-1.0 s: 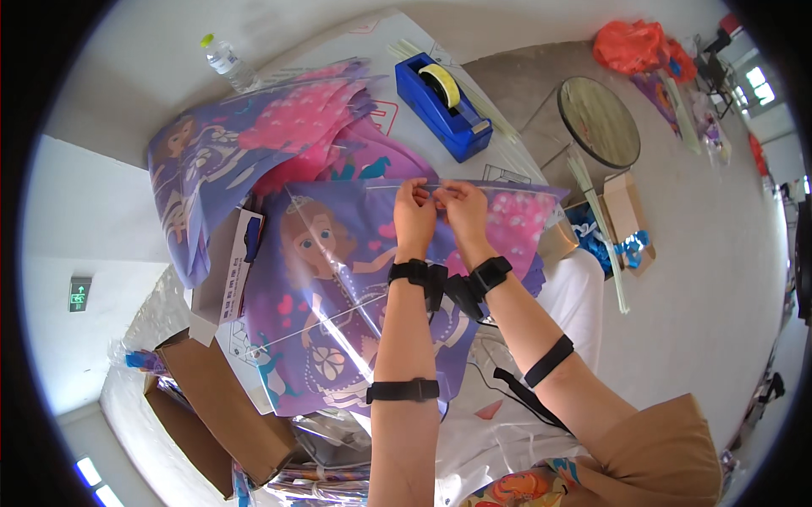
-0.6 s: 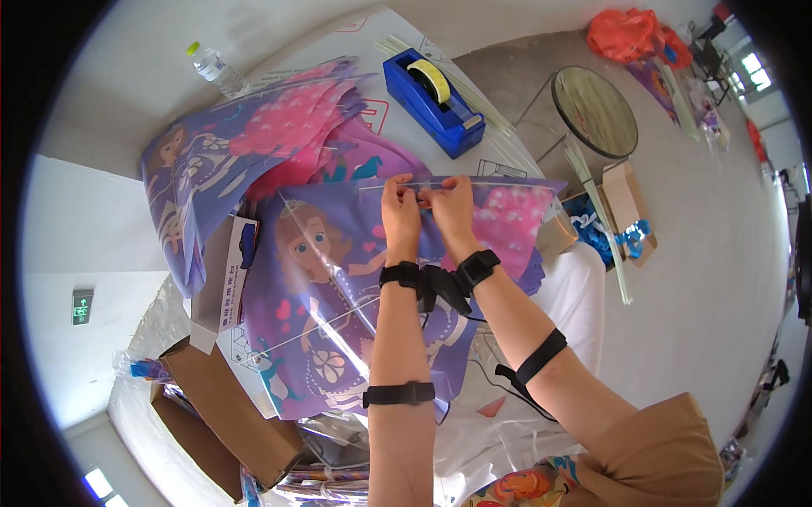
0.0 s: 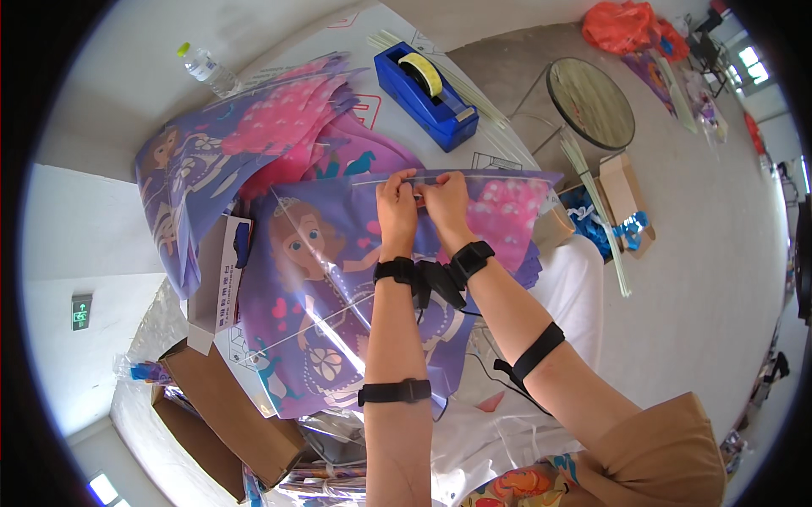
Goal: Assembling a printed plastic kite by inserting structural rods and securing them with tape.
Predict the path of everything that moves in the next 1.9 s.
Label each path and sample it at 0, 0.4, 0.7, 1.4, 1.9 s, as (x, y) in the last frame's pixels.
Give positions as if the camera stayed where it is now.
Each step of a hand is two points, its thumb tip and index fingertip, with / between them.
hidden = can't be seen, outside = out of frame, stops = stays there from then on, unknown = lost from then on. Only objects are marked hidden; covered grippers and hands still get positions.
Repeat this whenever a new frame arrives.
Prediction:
left hand: (404, 183)/(415, 172) (409, 183)/(417, 173) (407, 182)/(416, 172) (400, 189)/(409, 172) (399, 192)/(394, 173)
right hand: (421, 185)/(439, 178) (422, 183)/(441, 177) (421, 184)/(428, 184) (448, 206)/(447, 200) (429, 174)/(419, 163)

